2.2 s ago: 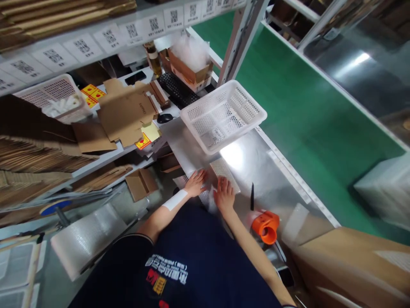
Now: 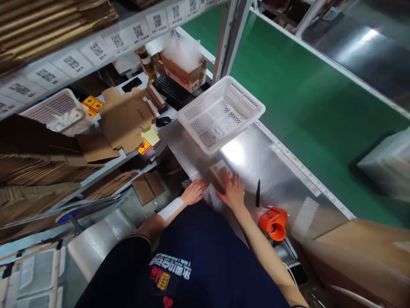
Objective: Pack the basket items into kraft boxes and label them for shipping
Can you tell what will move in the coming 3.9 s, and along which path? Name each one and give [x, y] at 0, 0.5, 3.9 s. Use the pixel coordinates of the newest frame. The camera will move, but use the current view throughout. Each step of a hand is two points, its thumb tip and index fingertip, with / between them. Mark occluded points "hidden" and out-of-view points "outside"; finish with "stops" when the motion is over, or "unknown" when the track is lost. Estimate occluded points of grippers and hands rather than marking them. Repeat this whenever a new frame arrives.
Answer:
bubble-wrapped item: [222, 175] [234, 167] [218, 178]
orange tape dispenser: [273, 222] [273, 222] [286, 229]
left hand: [203, 196]/[208, 186] [212, 192]/[216, 183] [208, 188]/[218, 175]
right hand: [217, 190]/[223, 174] [233, 176]/[244, 164] [262, 214]/[270, 219]

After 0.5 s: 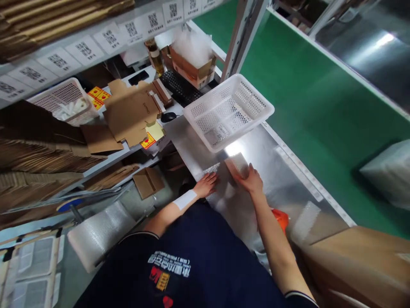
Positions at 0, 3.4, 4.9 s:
bubble-wrapped item: [238, 167] [220, 176] [222, 178]
orange tape dispenser: [279, 221] [285, 229] [224, 199]
left hand: [214, 191]/[219, 182] [211, 186]/[222, 174] [214, 183]/[220, 169]
right hand: [236, 176]/[249, 164] [264, 216]/[271, 221] [221, 198]/[218, 212]

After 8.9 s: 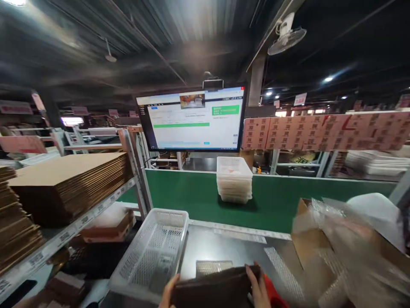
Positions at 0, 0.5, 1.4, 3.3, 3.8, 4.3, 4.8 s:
orange tape dispenser: [272, 293] [272, 293] [272, 293] hidden outside outside outside
small kraft cardboard box: [215, 289] outside outside outside outside outside outside

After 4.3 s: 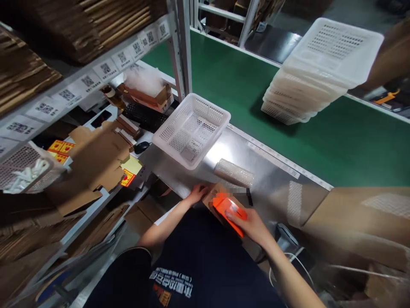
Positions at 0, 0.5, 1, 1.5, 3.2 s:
orange tape dispenser: [230, 212] [231, 215] [244, 228] [281, 270] [280, 202]
small kraft cardboard box: [221, 202] [227, 205] [241, 215] [243, 225] [212, 194]
right hand: [225, 215]/[235, 224] [225, 213]/[232, 221] [235, 227]/[242, 236] [277, 277]/[286, 287] [273, 205]/[276, 205]

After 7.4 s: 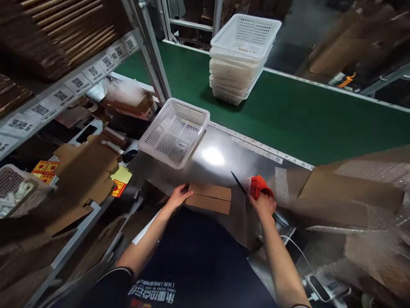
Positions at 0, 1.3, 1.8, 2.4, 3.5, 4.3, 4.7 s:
orange tape dispenser: [260, 189] [211, 205] [208, 202] [203, 199] [204, 200] [243, 226] [232, 218]
small kraft cardboard box: [208, 198] [199, 193] [200, 194] [194, 193] [201, 193] [211, 203] [198, 192]
left hand: [195, 191]/[193, 186] [196, 186]/[199, 195] [193, 187]/[193, 191] [186, 182]/[185, 187] [194, 203]/[199, 184] [192, 201]/[198, 187] [200, 211]/[212, 202]
right hand: [251, 192]/[257, 195] [212, 216]/[217, 217] [209, 212]/[216, 216] [202, 203]/[215, 207] [202, 203]/[209, 207] [240, 230]/[250, 236] [234, 224]/[239, 228]

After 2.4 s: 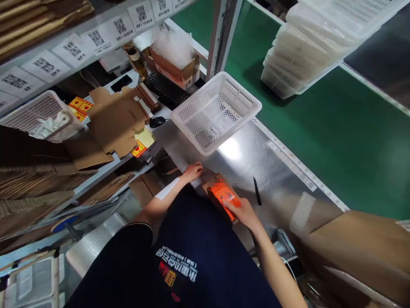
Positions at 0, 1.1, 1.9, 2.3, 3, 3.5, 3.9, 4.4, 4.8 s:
orange tape dispenser: [225, 198] [226, 200] [253, 238] [246, 227] [237, 215] [280, 210] [283, 204] stops
small kraft cardboard box: [216, 188] [223, 191] [228, 203] [219, 188] [222, 187] [221, 191] [242, 192] [237, 192] [237, 192]
white shipping label: [211, 133] [211, 133] [211, 133] [211, 133] [211, 133] [211, 133] [211, 133] [215, 132] [227, 149]
left hand: [205, 170]/[203, 175] [210, 195]/[219, 179] [207, 192]/[217, 181] [211, 204]/[226, 201] [217, 203]/[226, 206] [214, 204]/[238, 203] [236, 176]/[236, 164] [225, 125]/[221, 124] unknown
right hand: [222, 202]/[233, 210] [222, 202]/[226, 207] [249, 241]/[255, 248] [245, 233]/[247, 236] [231, 214]/[234, 220] [273, 206]/[272, 208] [272, 202]/[278, 202] [262, 218]/[270, 212] [255, 209]/[255, 204]

